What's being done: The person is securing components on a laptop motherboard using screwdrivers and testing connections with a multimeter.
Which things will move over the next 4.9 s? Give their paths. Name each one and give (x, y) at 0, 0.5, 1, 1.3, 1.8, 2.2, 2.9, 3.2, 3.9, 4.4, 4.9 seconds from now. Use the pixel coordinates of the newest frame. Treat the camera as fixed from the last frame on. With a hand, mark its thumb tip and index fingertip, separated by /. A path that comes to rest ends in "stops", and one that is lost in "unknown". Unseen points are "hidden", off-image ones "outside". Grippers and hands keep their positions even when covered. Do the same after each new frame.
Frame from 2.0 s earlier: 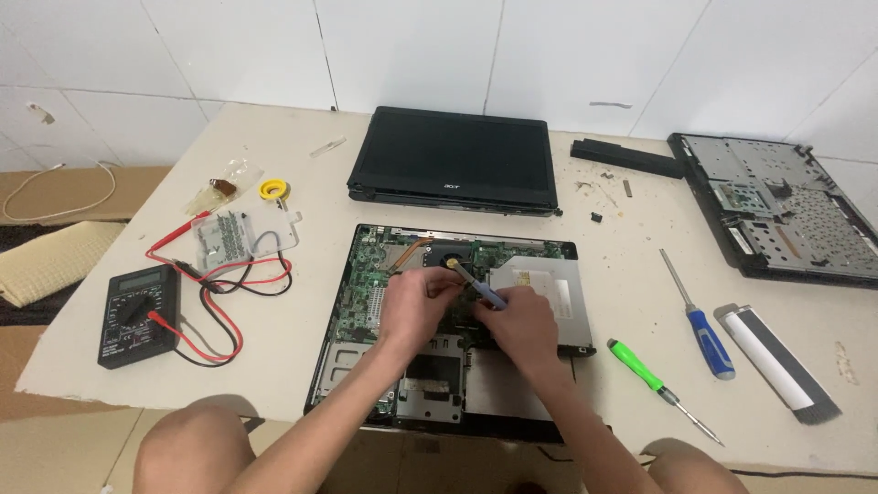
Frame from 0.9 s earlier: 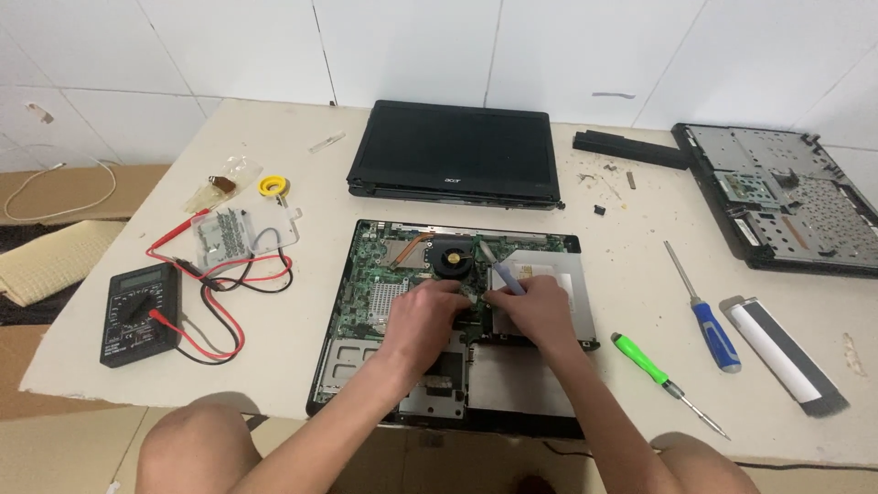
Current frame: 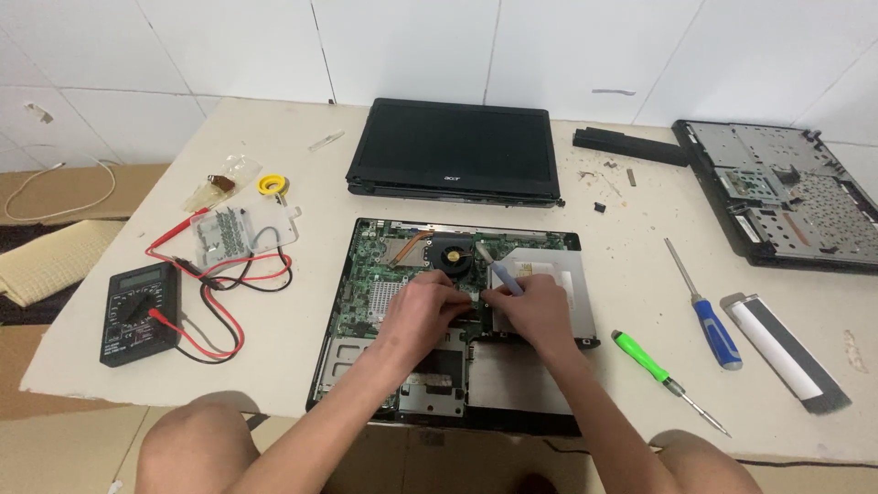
light blue utility knife: (503, 277) (499, 281) (495, 284) (507, 284) (495, 305) (489, 312) (494, 286) stops
right hand: (486, 296)/(498, 301) (488, 296)/(496, 305) (484, 296)/(492, 312) (492, 298)/(498, 298) (496, 317)/(491, 307) (495, 319)/(491, 305) (487, 294)/(495, 300) (490, 291)/(495, 296) (487, 294)/(496, 311) stops

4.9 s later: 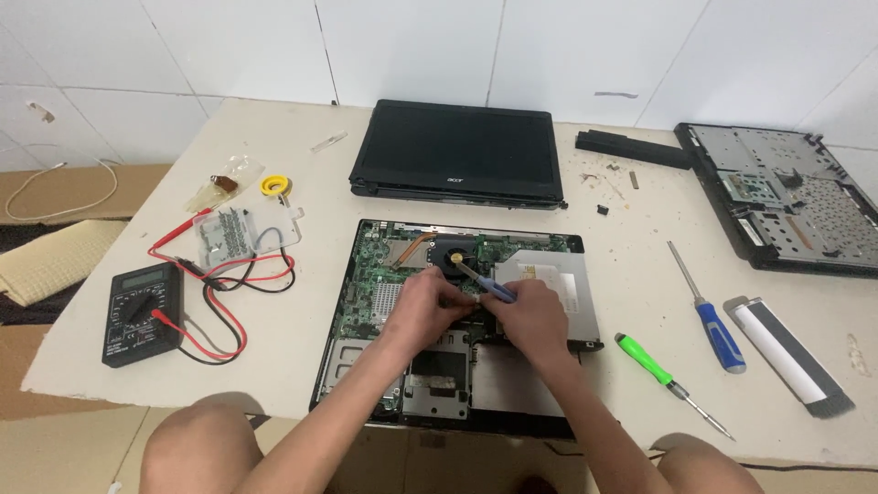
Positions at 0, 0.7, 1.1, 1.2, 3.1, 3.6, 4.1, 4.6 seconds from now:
light blue utility knife: (494, 288) (496, 287) (505, 282) (505, 283) (638, 296) stops
green-handled screwdriver: (665, 377) (665, 377) (665, 377) (665, 377) (665, 377) (665, 377) (670, 345) (503, 230)
right hand: (489, 300)/(498, 317) (487, 298)/(495, 309) (484, 308)/(498, 306) (484, 307)/(497, 304) (741, 367)/(748, 366) (691, 343)/(709, 346) (661, 341)/(667, 345) (499, 250)/(510, 242)

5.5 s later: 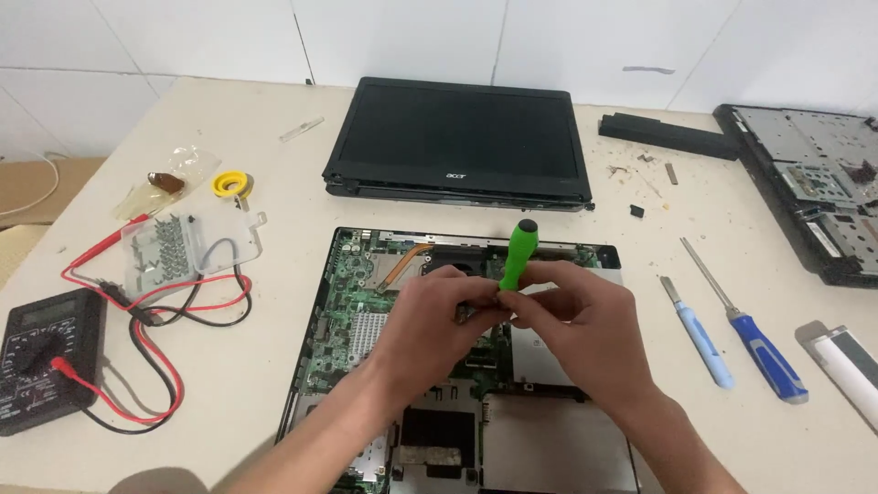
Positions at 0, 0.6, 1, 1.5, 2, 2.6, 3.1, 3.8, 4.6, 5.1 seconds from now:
green-handled screwdriver: (509, 285) (507, 289) (509, 288) (508, 292) (502, 301) (529, 288) (523, 296) (511, 304) (518, 310) (512, 322)
left hand: (502, 314)/(511, 293) (503, 308)/(510, 282) (504, 306)/(508, 281) (499, 319)/(505, 291) (486, 350)/(488, 321) (485, 349)/(487, 323) (487, 343)/(503, 321) (498, 331)/(497, 324) (502, 336)/(495, 329) (501, 336)/(498, 333)
right hand: (509, 304)/(511, 271) (510, 300)/(510, 271) (509, 302)/(511, 272) (512, 307)/(513, 277) (508, 317)/(506, 284) (526, 305)/(537, 278) (520, 311)/(530, 285) (511, 322)/(519, 291) (518, 332)/(516, 297) (555, 323)/(524, 272)

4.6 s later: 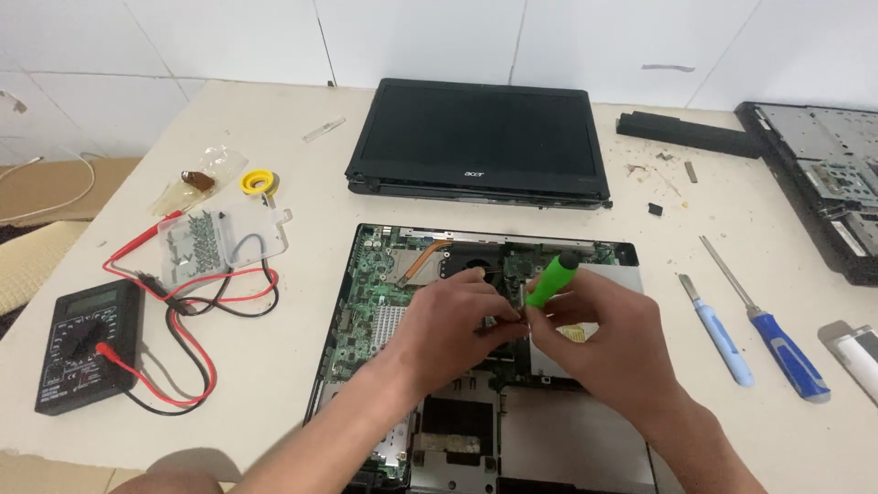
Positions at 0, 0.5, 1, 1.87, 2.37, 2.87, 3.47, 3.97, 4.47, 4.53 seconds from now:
green-handled screwdriver: (534, 302) (529, 312) (545, 310) (518, 319) (554, 305) (544, 309) (529, 315) (538, 316) (535, 319) (529, 323)
left hand: (517, 328)/(511, 321) (516, 328)/(514, 325) (525, 335)/(529, 322) (522, 335)/(536, 316) (516, 328)/(516, 271) (541, 351)/(541, 326) (524, 338)/(503, 325) (520, 337)/(514, 341) (502, 343)/(502, 344) (515, 340)/(506, 334)
right hand: (534, 324)/(532, 289) (570, 313)/(541, 263) (562, 307)/(570, 261) (539, 320)/(541, 314) (553, 294)/(590, 272) (573, 320)/(570, 286) (535, 305)/(589, 290) (561, 311)/(556, 280) (544, 310)/(579, 279) (541, 307)/(573, 283)

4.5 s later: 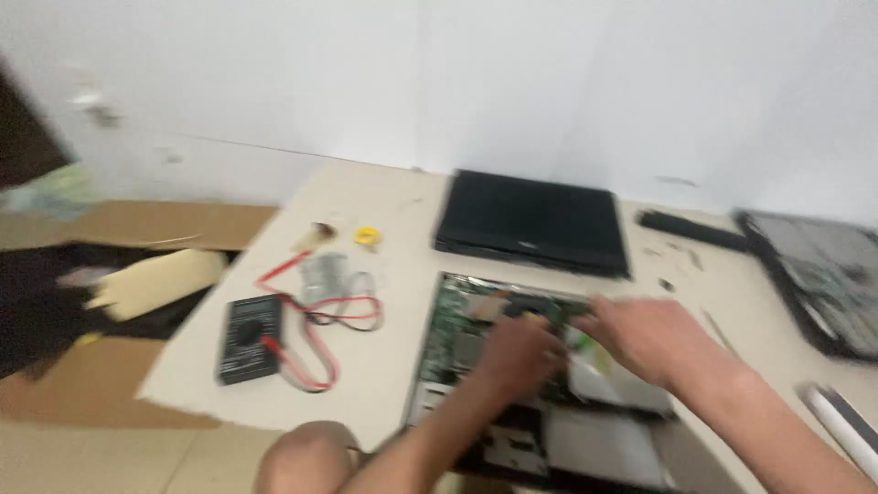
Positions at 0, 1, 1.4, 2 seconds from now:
left hand: (564, 361)/(556, 358) (562, 356)/(554, 352) (461, 304)/(462, 272) (315, 275)/(308, 254)
right hand: (587, 332)/(609, 320) (583, 316)/(572, 312) (569, 327)/(578, 320) (572, 345)/(583, 338)

